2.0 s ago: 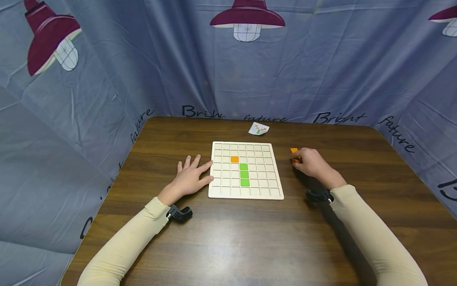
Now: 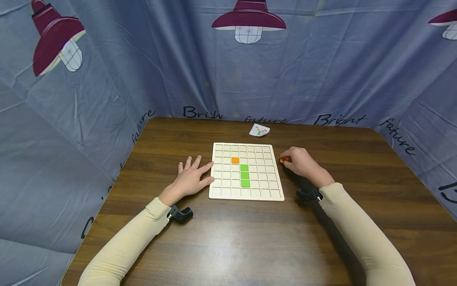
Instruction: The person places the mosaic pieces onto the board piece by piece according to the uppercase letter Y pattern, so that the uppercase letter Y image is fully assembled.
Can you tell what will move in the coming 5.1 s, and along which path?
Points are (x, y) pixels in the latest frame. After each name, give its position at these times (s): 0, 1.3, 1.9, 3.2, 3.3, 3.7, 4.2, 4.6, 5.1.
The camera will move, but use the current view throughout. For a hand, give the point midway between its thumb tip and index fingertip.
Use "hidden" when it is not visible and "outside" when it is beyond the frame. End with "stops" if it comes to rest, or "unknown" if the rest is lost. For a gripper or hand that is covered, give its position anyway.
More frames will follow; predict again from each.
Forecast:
orange square mosaic tile: (284, 160) (231, 153) (226, 152) stops
right hand: (287, 160) (235, 155) (230, 155) (231, 156) (231, 156) (235, 152) (266, 148) (294, 150) (304, 155)

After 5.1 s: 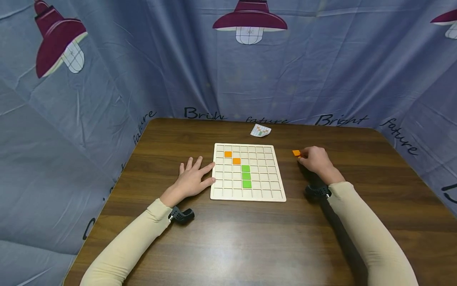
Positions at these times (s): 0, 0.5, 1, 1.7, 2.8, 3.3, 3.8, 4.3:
orange square mosaic tile: hidden (301, 157) (302, 157) (290, 156) (254, 160) stops
right hand: (305, 156) (306, 157) (306, 158) (294, 155) (257, 161) (255, 163) (256, 163) (260, 161)

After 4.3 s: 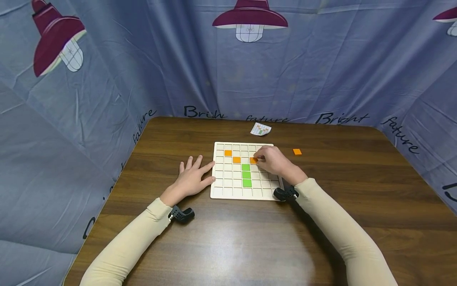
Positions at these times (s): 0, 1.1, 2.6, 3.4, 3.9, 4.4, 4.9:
orange square mosaic tile: (297, 152) (296, 150) (271, 150) (261, 152) stops
right hand: (260, 160) (300, 151) (274, 151) (265, 153) stops

